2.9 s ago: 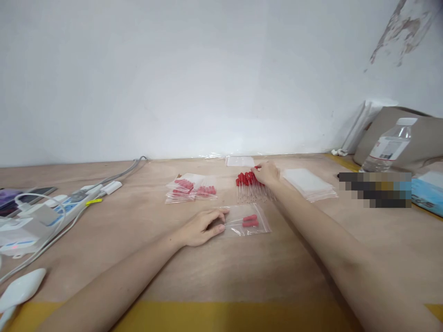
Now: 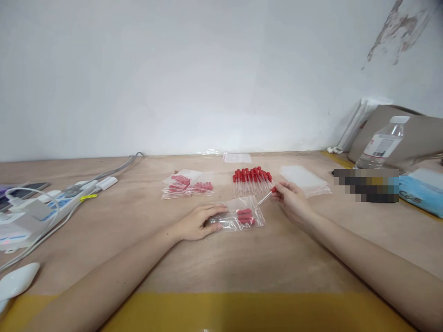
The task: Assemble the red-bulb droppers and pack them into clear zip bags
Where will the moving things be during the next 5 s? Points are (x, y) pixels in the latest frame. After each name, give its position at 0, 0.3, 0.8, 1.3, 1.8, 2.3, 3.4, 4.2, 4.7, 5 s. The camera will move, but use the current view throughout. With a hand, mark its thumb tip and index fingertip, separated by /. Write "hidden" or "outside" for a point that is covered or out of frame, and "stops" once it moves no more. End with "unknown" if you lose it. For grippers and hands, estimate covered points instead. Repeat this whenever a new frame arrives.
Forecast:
red-bulb dropper: (269, 195) (273, 192) (251, 206) (244, 208) (244, 211) (242, 211) (239, 208) stops
red-bulb dropper: hidden hidden hidden hidden hidden hidden (260, 169) (272, 195) (265, 199) (260, 204)
right hand: (275, 183)/(278, 186) (279, 182)/(283, 184) (254, 206)/(255, 203) (252, 212)/(252, 207) (253, 211)/(250, 209) (249, 207)/(251, 210) (255, 163)/(253, 164) (276, 182)/(276, 187) (272, 191)/(276, 191) (268, 200)/(272, 197)

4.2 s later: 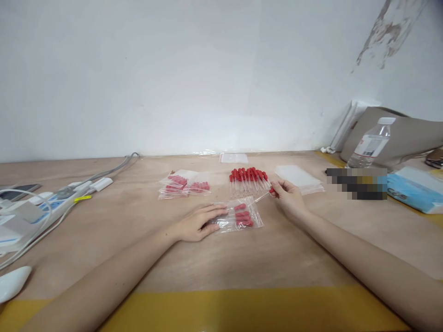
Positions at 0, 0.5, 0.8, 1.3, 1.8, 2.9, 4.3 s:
red-bulb dropper: (267, 194) (260, 198) (256, 203) (238, 212) hidden hidden hidden
red-bulb dropper: hidden hidden hidden hidden (262, 175) (264, 199) (283, 194)
left hand: (219, 227)/(230, 211) (218, 227)/(229, 212) (219, 227)/(228, 211) (219, 226)/(227, 207) (218, 227)/(229, 216) (218, 227)/(230, 213) (234, 220)/(228, 204)
right hand: (271, 181)/(272, 186) (267, 190)/(271, 190) (264, 199)/(268, 196) (248, 210)/(246, 209) (258, 171)/(258, 170) (270, 187)/(274, 188) (288, 180)/(289, 182)

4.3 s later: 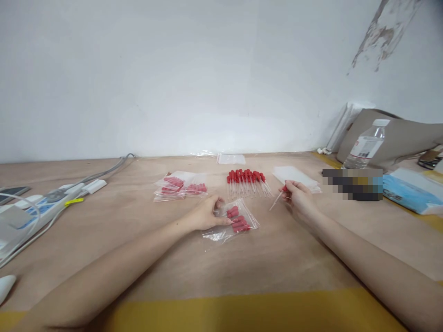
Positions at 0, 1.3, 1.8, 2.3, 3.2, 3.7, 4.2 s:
clear zip bag: (232, 221) (193, 184) stops
clear zip bag: hidden (291, 177) (222, 219) (233, 219) (232, 216) (230, 215) (234, 218)
red-bulb dropper: (280, 196) (298, 186) (246, 224) (277, 198) (245, 214) (239, 213) (241, 220)
left hand: (231, 223)/(225, 207) (195, 176)/(202, 175) (197, 196)/(201, 185) (225, 239)/(235, 220) (221, 226)/(231, 208) (224, 227)/(235, 209) (222, 233)/(229, 221)
right hand: (285, 181)/(286, 184) (292, 183)/(296, 187) (241, 224)/(239, 221) (292, 174)/(284, 186) (252, 213)/(248, 209) (247, 210)/(248, 211) (248, 216)/(246, 216)

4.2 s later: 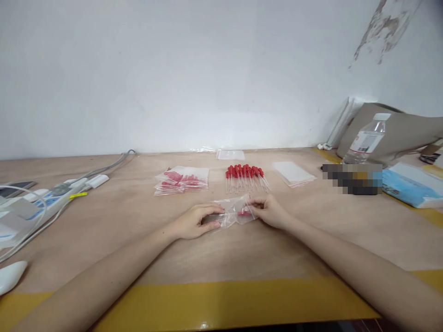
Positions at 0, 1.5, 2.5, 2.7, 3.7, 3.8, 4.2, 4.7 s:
red-bulb dropper: hidden (265, 194) (237, 217) (237, 217) hidden hidden hidden hidden
red-bulb dropper: hidden hidden (268, 178) (266, 176) (257, 199) (254, 201) (238, 212) hidden
left hand: (219, 224)/(227, 213) (219, 225)/(227, 211) (218, 221)/(218, 221) (219, 229)/(228, 217) (220, 229)/(229, 205) stops
right hand: (245, 209)/(244, 210) (265, 191)/(271, 188) (265, 179)/(267, 175) (262, 178)/(264, 174) (262, 197)/(264, 194) (259, 201)/(262, 197) (255, 200)/(253, 202) (261, 180)/(264, 174)

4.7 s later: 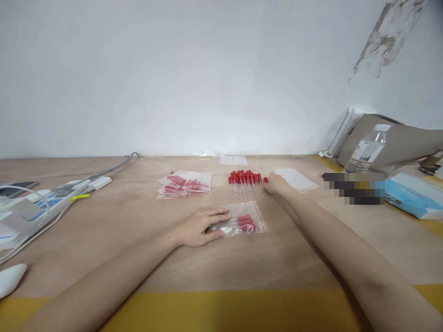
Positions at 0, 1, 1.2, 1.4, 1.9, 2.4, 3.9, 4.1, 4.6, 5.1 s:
red-bulb dropper: (266, 184) (269, 201) (257, 208) (255, 210) (243, 216) (237, 211) (237, 211) (237, 211) (237, 211) hidden
red-bulb dropper: hidden hidden hidden hidden hidden hidden (271, 192) (272, 192) (260, 202) (242, 215)
right hand: (264, 186)/(266, 180) (271, 195)/(276, 193) (264, 207)/(264, 204) (262, 210)/(260, 205) (253, 212)/(251, 210) (261, 203)/(257, 193) (273, 188)/(279, 182) (273, 189)/(280, 183) (262, 202)/(263, 201) (256, 214)/(251, 208)

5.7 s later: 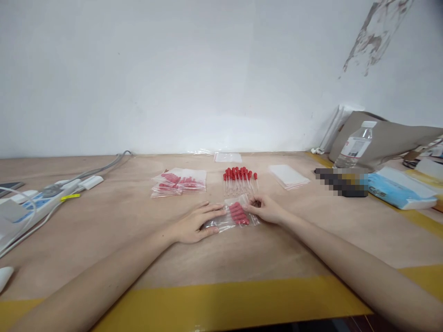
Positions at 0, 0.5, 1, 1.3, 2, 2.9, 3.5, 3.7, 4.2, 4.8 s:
clear zip bag: (233, 214) (245, 191) (217, 176) (212, 177) stops
clear zip bag: hidden hidden hidden hidden (288, 173) (270, 167) (229, 214) (231, 212) (234, 215) (232, 216)
red-bulb dropper: (256, 181) (256, 181) (256, 181) (256, 181) (256, 181) (256, 180) (257, 180) (256, 180) (263, 192) (262, 193)
left hand: (219, 232)/(230, 213) (194, 189)/(194, 178) (194, 184)/(198, 178) (198, 182)/(197, 179) (200, 186)/(201, 181) (193, 183)/(199, 172) (222, 235)/(232, 219) (226, 253)/(237, 224) (225, 241)/(236, 220) (223, 234)/(234, 222)
right hand: (245, 206)/(250, 209) (259, 180)/(259, 182) (222, 171)/(224, 169) (220, 192)/(223, 194) (263, 189)/(264, 184) (269, 173)/(266, 174) (254, 182)/(255, 181) (251, 181)/(256, 175) (262, 190)/(268, 179) (261, 190)/(268, 183)

